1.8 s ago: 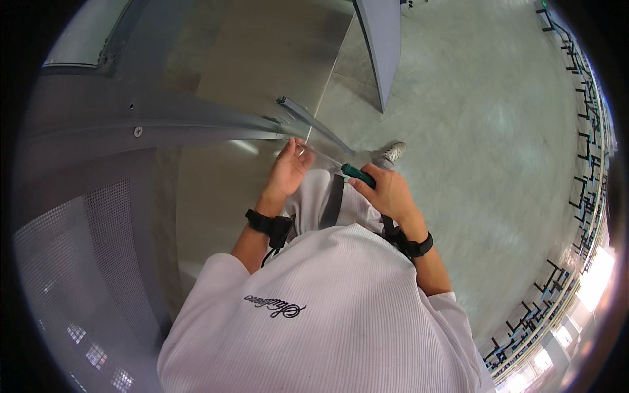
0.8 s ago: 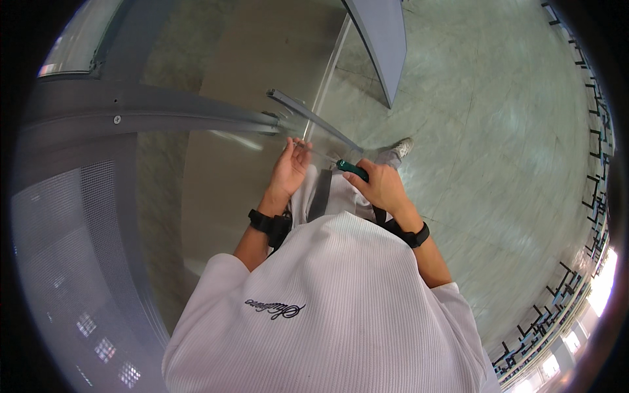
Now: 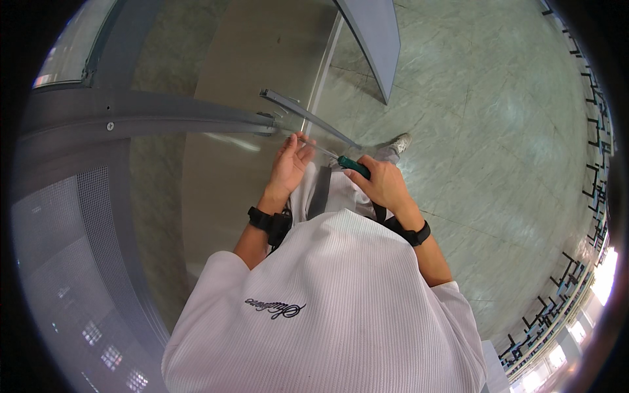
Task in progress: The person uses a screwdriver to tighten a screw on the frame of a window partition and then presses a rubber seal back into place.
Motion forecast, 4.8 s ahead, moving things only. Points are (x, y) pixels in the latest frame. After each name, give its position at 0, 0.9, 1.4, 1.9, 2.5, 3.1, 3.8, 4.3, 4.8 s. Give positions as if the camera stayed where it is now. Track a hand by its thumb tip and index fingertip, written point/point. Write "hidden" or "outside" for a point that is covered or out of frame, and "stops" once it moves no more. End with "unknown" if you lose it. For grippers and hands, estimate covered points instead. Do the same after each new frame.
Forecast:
green-handled screwdriver: (345, 162) (343, 162) (344, 161) (359, 153) (328, 148) (324, 143) (320, 143) stops
left hand: (291, 137)/(301, 136) (286, 134)/(296, 133) (293, 134)/(302, 135) (291, 145)/(298, 143) (278, 161)/(284, 158) (277, 165)/(283, 162) unknown
right hand: (351, 174)/(362, 171) (348, 173)/(362, 170) (349, 174)/(364, 170) (365, 165)/(379, 164) (341, 155)/(345, 151) (336, 152)/(339, 148) (332, 151)/(334, 147) (328, 151)/(330, 147) (327, 149)/(330, 142)

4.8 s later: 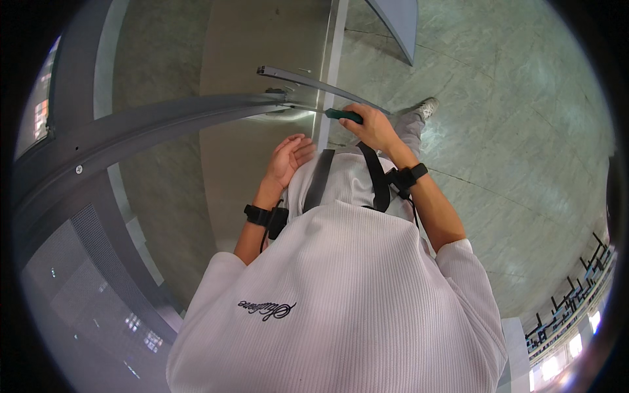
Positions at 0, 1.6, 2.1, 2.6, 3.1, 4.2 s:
green-handled screwdriver: (332, 113) (338, 114) (343, 116) (345, 115) (344, 117) (332, 113)
left hand: (296, 140)/(302, 137) (317, 109)/(322, 111) (332, 113)/(332, 116) (335, 109)/(340, 108) (336, 111)/(341, 104) (321, 109)/(327, 104)
right hand: (344, 122)/(347, 113) (357, 116)/(359, 114) (362, 110)/(360, 114) (361, 114)/(362, 112) (359, 109)/(368, 131) (352, 110)/(355, 119)

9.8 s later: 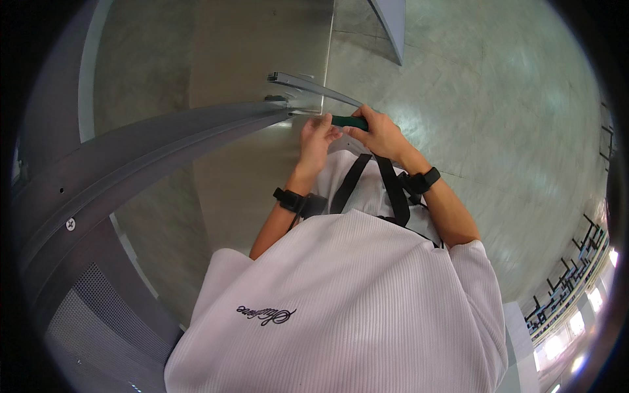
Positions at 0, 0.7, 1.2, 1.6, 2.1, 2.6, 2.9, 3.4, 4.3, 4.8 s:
green-handled screwdriver: (337, 121) (333, 124) (340, 132) (337, 133) (372, 136) (458, 93) (481, 105) (466, 107) (411, 228) (380, 123)
long gray seal strip: (314, 88) (314, 88) (314, 88) (314, 88) (314, 88) (317, 95) (341, 104) (371, 114) (357, 167) (193, 353)
left hand: (327, 117)/(327, 116) (323, 121)/(326, 118) (325, 127)/(330, 122) (329, 131)/(335, 127) (354, 133)/(356, 123) (282, 95)/(266, 98) (309, 111)/(298, 106) (338, 125)/(321, 114) (315, 172)/(289, 161) (135, 375)/(58, 236)
right hand: (349, 126)/(359, 123) (337, 132)/(353, 129) (340, 127)/(349, 145) (342, 143)/(356, 148) (387, 150)/(382, 137) (462, 111)/(464, 104) (480, 119)/(480, 116) (459, 130)/(453, 123) (422, 220)/(413, 214) (366, 151)/(347, 113)

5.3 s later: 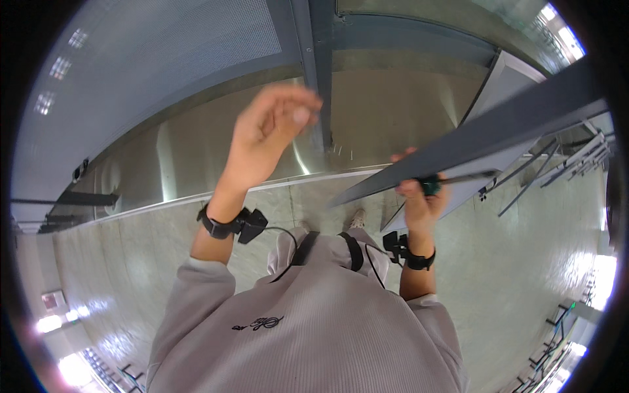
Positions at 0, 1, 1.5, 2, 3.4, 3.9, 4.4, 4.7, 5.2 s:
green-handled screwdriver: (434, 183) (486, 56) (443, 6) (383, 10) (368, 31) (345, 53) (314, 76) (331, 75) (381, 74)
long gray seal strip: (457, 147) (426, 63) (391, 31) (336, 28) (331, 6) (324, 2) (275, 18) outside (365, 15)
left hand: (298, 126)/(304, 114) (293, 254)/(292, 254) (291, 250)/(291, 249) (283, 217)/(282, 212) (329, 100)/(299, 69) (321, 104)/(298, 78) (300, 107)/(285, 84) (296, 138)/(290, 116) (356, 119)/(360, 78)
right hand: (415, 185)/(426, 157) (489, 25)/outside outside (332, 10)/outside (338, 38)/(344, 30) (326, 56)/(337, 49) (312, 70)/(318, 58) (318, 75)/(324, 66) (357, 71)/(356, 69)

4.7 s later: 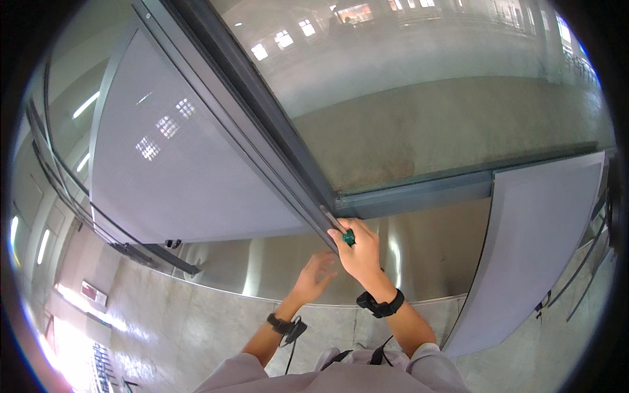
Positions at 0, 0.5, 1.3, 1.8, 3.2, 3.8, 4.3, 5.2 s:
green-handled screwdriver: (346, 234) (390, 227) (398, 243) (387, 233) (404, 294) (381, 298) (384, 312) (348, 305)
long gray seal strip: (295, 192) (361, 187) (387, 197) (367, 195) (325, 222) (295, 233) (285, 251) (292, 238)
left hand: (333, 276)/(330, 259) (361, 270)/(358, 239) (276, 350)/(279, 350) (259, 295)/(261, 293) (345, 237)/(323, 219) (326, 230)/(279, 216) (319, 262)/(295, 234) (322, 259)/(322, 246)
right hand: (335, 234)/(340, 227) (369, 227)/(371, 224) (377, 234)/(381, 226) (363, 227)/(370, 218) (398, 295)/(401, 293) (380, 299)/(380, 298) (380, 311)/(377, 306) (330, 289)/(332, 286)

